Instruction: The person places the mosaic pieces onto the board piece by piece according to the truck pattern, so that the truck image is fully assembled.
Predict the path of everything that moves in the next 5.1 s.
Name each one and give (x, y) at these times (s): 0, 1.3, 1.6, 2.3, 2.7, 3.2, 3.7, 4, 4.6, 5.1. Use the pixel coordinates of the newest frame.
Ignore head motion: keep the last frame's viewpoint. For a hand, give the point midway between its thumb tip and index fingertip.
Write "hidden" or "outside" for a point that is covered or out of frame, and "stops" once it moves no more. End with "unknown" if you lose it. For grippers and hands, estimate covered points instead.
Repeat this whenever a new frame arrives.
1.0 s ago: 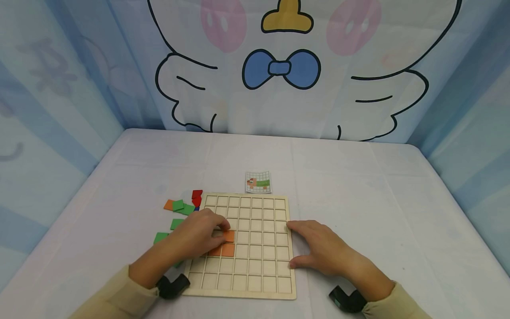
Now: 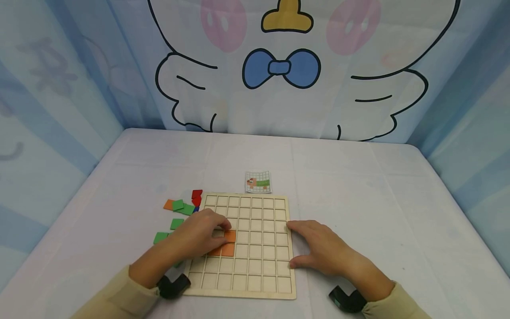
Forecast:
left hand: (229, 233) (229, 232) (229, 233) (229, 233) (229, 232) (225, 230) (197, 211) (183, 206) (175, 204) (172, 207)

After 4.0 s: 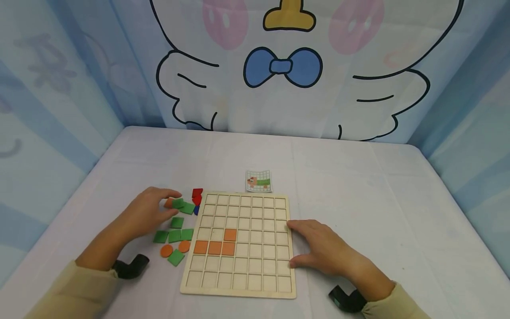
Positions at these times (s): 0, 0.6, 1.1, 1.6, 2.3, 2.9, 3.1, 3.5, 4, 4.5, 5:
orange square tile: (169, 203) (169, 203) (167, 205) (163, 204) (189, 207) (213, 214) (216, 216) (223, 218) (227, 220) (228, 221) (232, 222)
left hand: (183, 204) (175, 203) (172, 206) (167, 205) (192, 208) (215, 214) (218, 215) (225, 216) (229, 217) (231, 217) (233, 220)

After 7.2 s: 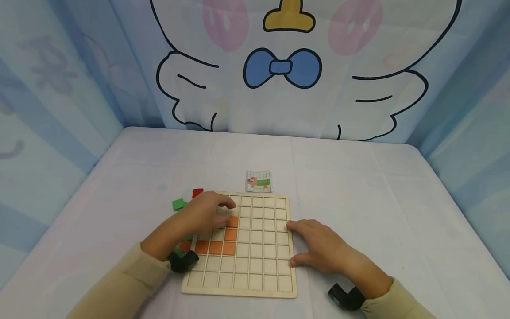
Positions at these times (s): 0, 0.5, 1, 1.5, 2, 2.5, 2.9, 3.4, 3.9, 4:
left hand: (236, 213) (211, 193) (203, 193) (199, 195) (198, 193) (194, 194) stops

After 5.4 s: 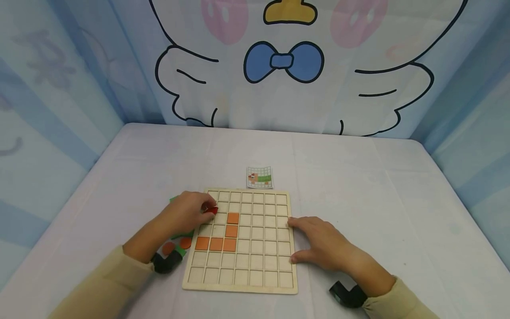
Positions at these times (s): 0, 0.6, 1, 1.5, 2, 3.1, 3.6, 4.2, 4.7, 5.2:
red quarter-circle tile: (213, 210) (217, 213) (219, 214) (221, 217) stops
left hand: (216, 211) (221, 214) (224, 216) (225, 217) (224, 217) (202, 195) stops

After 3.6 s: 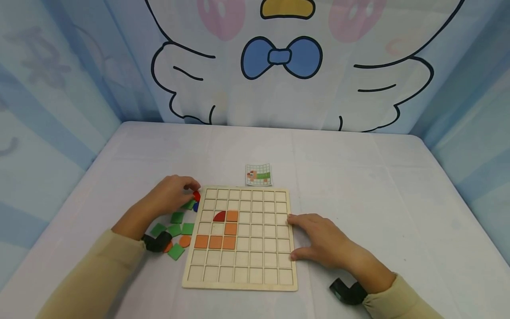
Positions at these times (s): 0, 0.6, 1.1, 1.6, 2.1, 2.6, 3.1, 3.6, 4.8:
red quarter-circle tile: (196, 196) (193, 193) (194, 194) (193, 193) (196, 200) (203, 215) (204, 223) (206, 227) (205, 229)
left hand: (199, 192) (195, 193) (198, 193) (198, 194) (202, 202) (208, 217) (210, 225) stops

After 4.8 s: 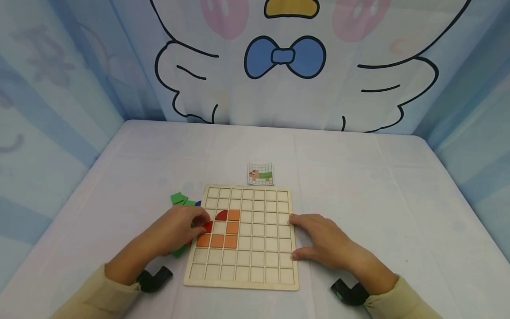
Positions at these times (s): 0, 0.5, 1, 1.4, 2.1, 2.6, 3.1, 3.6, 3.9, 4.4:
left hand: (210, 226) (203, 212) (199, 207) (202, 204) stops

